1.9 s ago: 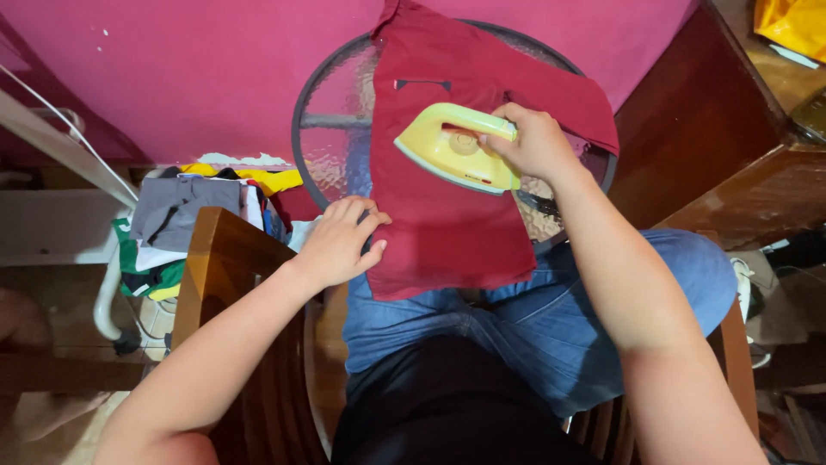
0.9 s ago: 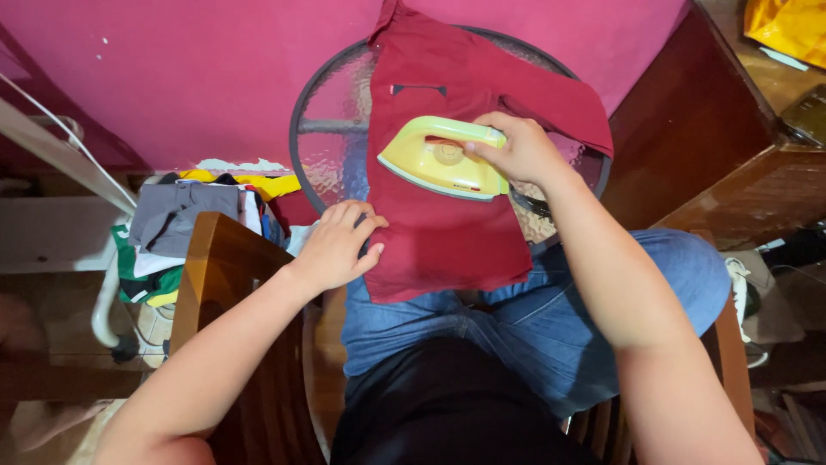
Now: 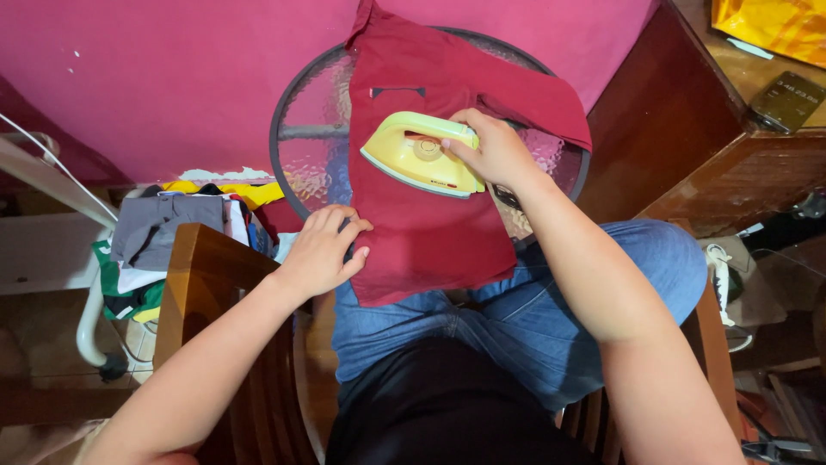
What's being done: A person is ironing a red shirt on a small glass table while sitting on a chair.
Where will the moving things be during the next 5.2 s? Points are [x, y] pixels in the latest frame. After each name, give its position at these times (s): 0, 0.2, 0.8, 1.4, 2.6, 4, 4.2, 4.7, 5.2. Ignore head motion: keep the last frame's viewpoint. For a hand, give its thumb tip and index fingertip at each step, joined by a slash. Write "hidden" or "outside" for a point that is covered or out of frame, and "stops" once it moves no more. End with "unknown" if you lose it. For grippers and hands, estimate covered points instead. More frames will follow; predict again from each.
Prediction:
yellow clothes iron: [426, 156] [425, 155] [425, 156] [426, 155] [425, 156] [431, 182] [430, 181] [434, 192] [431, 185]
right hand: [447, 145]/[449, 121] [448, 145]/[448, 122] [447, 146]/[449, 122] [448, 146]/[449, 121] [450, 153]/[449, 122] [462, 172]/[452, 149] [462, 173]/[453, 151] [467, 183]/[459, 161] [461, 175]/[455, 151]

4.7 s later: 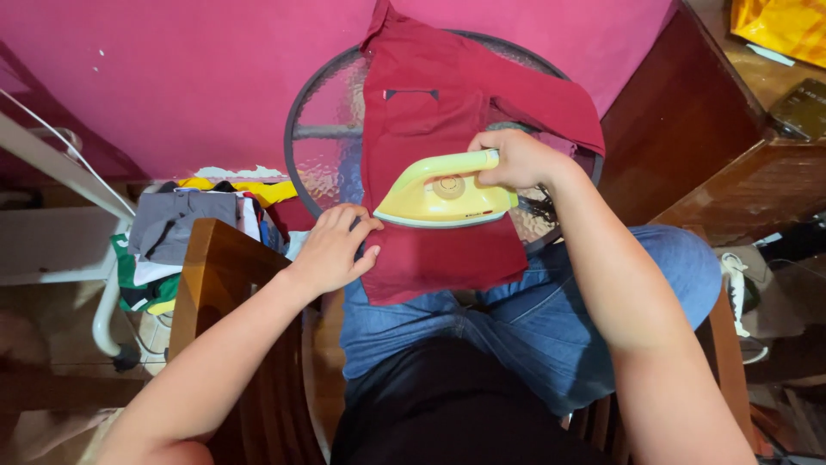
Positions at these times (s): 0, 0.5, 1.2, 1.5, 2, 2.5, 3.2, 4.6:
yellow clothes iron: [445, 192] [443, 186] [441, 177] [446, 177] [466, 179] [464, 192] [465, 207] [461, 200]
left hand: [378, 249]/[377, 227] [377, 249]/[376, 226] [378, 248]/[377, 227] [378, 249]/[379, 225] [375, 249]/[377, 219] [374, 251]/[369, 200] [375, 248]/[373, 217] [392, 177]/[394, 155]
right hand: [479, 184]/[471, 163] [473, 177]/[468, 153] [474, 168]/[467, 149] [481, 168]/[475, 147] [504, 172]/[493, 152] [497, 183]/[487, 161] [498, 194]/[487, 175] [474, 157]/[483, 154]

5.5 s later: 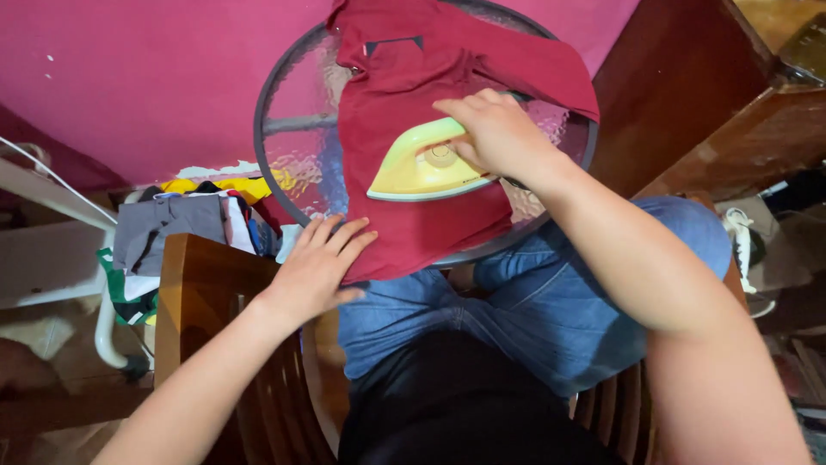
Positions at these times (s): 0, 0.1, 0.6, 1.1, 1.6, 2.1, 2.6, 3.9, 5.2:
yellow clothes iron: [432, 164] [435, 163] [445, 192] [453, 189] [433, 186] [435, 198] [435, 191] [440, 200] [440, 200]
left hand: [358, 298]/[370, 236] [359, 271]/[368, 231] [367, 280]/[370, 259] [364, 275]/[370, 254] [367, 278]/[368, 258] [358, 293]/[372, 271] [370, 293]/[376, 270] [377, 273]/[382, 256] [337, 258]/[346, 201]
right hand: [456, 150]/[442, 107] [454, 140]/[445, 123] [462, 179]/[453, 154] [469, 177]/[463, 157] [451, 176]/[445, 156] [452, 183]/[440, 163] [455, 179]/[445, 158] [789, 31]/outside [444, 141]/[437, 134]

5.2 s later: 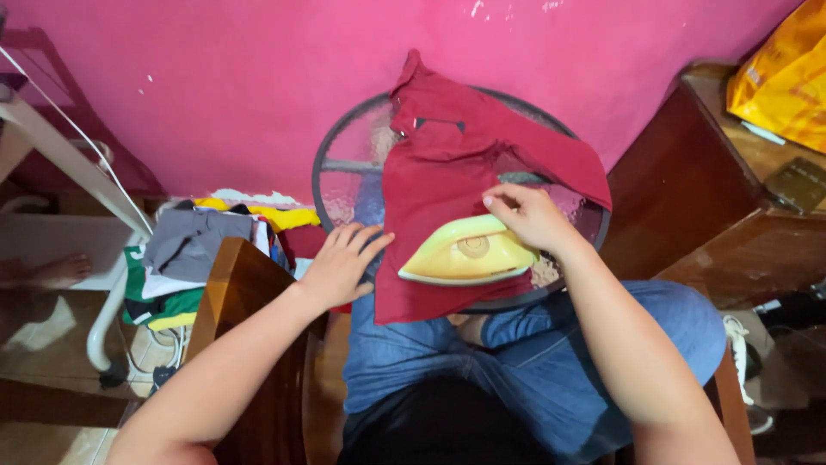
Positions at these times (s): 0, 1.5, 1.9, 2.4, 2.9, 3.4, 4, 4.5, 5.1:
right hand: [488, 200]/[482, 194] [491, 199]/[486, 203] [491, 200]/[486, 203] [490, 202]/[488, 194] [490, 200]/[487, 194] [492, 208]/[491, 178] [495, 203]/[490, 182] [491, 202]/[488, 181] [488, 204]/[488, 170]

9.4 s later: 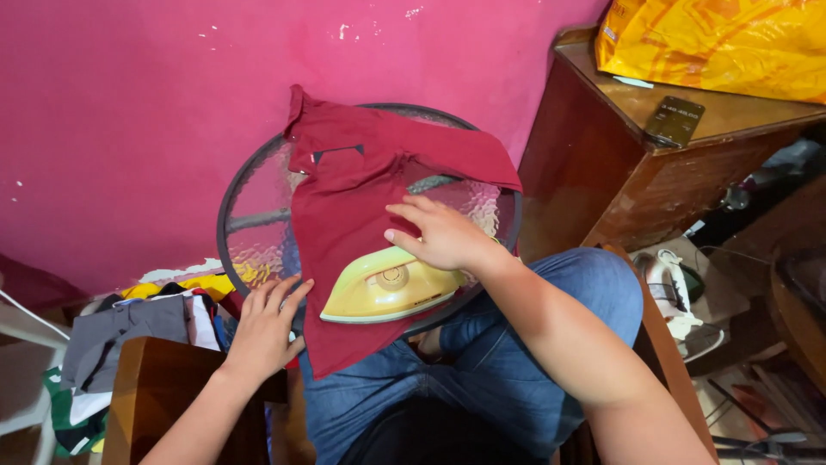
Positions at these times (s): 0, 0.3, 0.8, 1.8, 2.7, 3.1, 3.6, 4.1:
left hand: [302, 340]/[309, 281] [303, 339]/[310, 282] [303, 339]/[310, 282] [318, 341]/[313, 276] stops
right hand: [389, 234]/[386, 206] [392, 234]/[391, 211] [390, 235]/[387, 207] [392, 236]/[388, 211] [386, 244]/[380, 213] [404, 295]/[393, 268] [406, 289]/[394, 262] [403, 275]/[395, 249]

